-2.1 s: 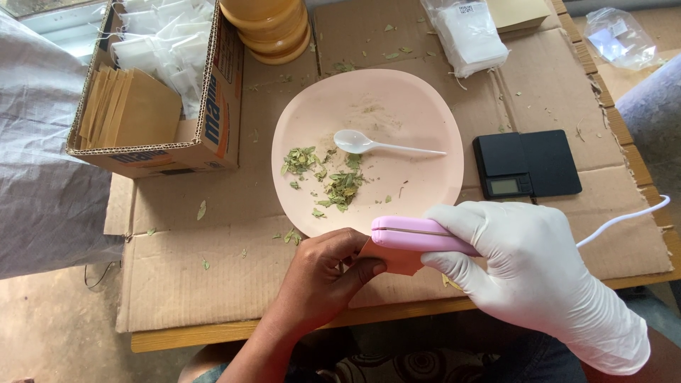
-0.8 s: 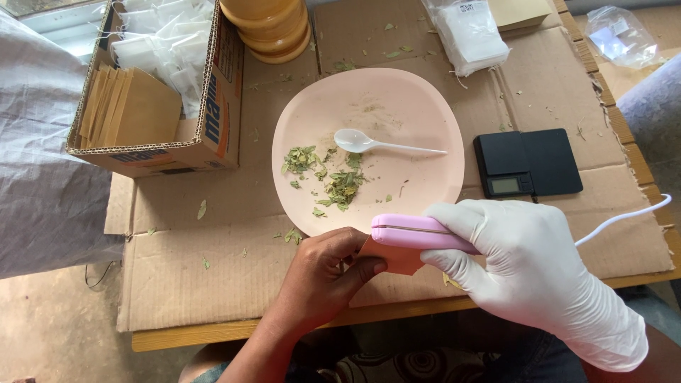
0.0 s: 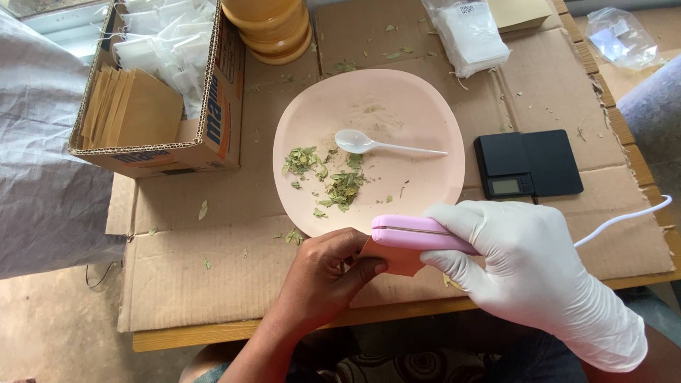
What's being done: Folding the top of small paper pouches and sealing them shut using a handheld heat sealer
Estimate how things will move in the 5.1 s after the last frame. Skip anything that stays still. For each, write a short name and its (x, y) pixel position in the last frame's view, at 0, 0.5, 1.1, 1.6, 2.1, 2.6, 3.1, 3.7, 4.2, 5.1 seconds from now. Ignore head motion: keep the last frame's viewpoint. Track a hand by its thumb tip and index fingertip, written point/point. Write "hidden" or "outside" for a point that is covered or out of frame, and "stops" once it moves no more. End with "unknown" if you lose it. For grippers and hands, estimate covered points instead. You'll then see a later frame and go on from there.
left hand: (383, 262)/(382, 258) (383, 262)/(380, 259) (382, 260)/(375, 262) (384, 260)/(372, 264) (384, 261)/(372, 264) (384, 261)/(375, 262) (385, 260)/(374, 263) (386, 258)/(368, 264) (389, 258)/(351, 270) (385, 255)/(352, 269)
right hand: (426, 253)/(426, 225) (427, 254)/(424, 224) (426, 254)/(426, 226) (425, 255)/(425, 225) (425, 257)/(427, 227) (424, 257)/(427, 227) (425, 257)/(426, 228) (425, 256)/(422, 232) (423, 254)/(425, 233) (421, 261)/(412, 207)

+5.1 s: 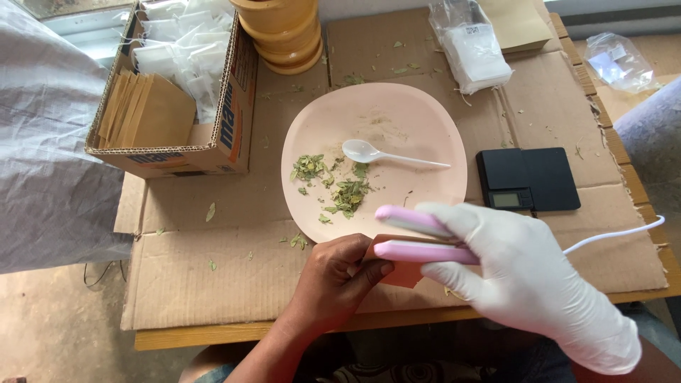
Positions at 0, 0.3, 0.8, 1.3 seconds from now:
pink handheld heat sealer: (452, 242) (567, 130) (565, 120) (566, 135)
small brown paper pouch: (399, 267) (393, 248) (367, 232) (340, 204)
left hand: (389, 262)/(357, 275) (377, 253)/(360, 265) (352, 235)/(360, 232) (329, 213)/(332, 199)
right hand: (425, 268)/(417, 216) (514, 118)/(533, 118) (542, 128)/(573, 122) (401, 231)/(391, 200)

